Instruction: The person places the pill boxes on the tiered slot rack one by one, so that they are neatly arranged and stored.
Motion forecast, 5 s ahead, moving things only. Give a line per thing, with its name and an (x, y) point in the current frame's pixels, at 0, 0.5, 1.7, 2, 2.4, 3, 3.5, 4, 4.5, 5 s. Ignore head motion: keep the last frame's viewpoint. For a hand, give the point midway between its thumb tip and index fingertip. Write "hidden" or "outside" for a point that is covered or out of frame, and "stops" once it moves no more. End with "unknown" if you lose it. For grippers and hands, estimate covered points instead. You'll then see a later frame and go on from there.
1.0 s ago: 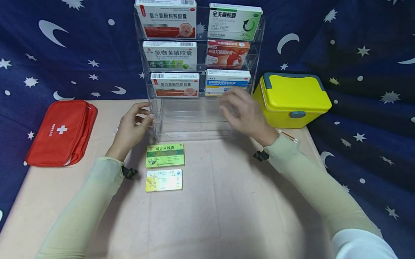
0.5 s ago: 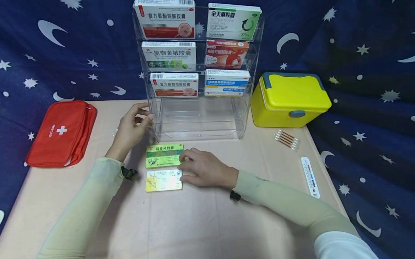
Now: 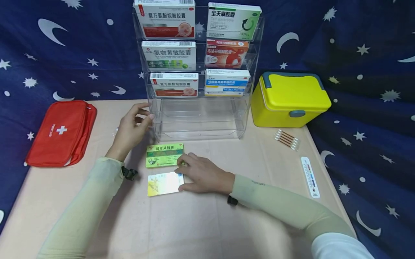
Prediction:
white and yellow pill box: (165, 183) (167, 186) (167, 173) (167, 132) (170, 98) (171, 109) stops
green pill box: (165, 155) (165, 155) (165, 155) (165, 155) (165, 155) (165, 155) (165, 155) (165, 155) (165, 157) (168, 163)
right hand: (180, 183) (182, 180) (185, 168) (188, 129) (188, 96) (187, 104) (188, 106) (184, 139) (184, 166) (187, 162)

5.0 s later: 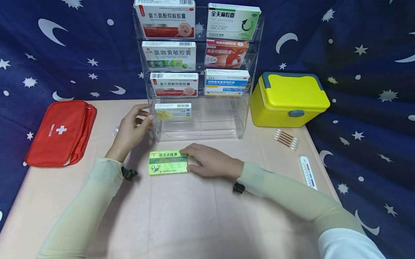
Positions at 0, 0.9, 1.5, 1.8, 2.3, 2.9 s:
green pill box: (168, 163) (172, 154) (171, 159) (179, 149) (217, 97) (218, 103)
right hand: (187, 161) (188, 151) (188, 158) (195, 144) (235, 91) (237, 98)

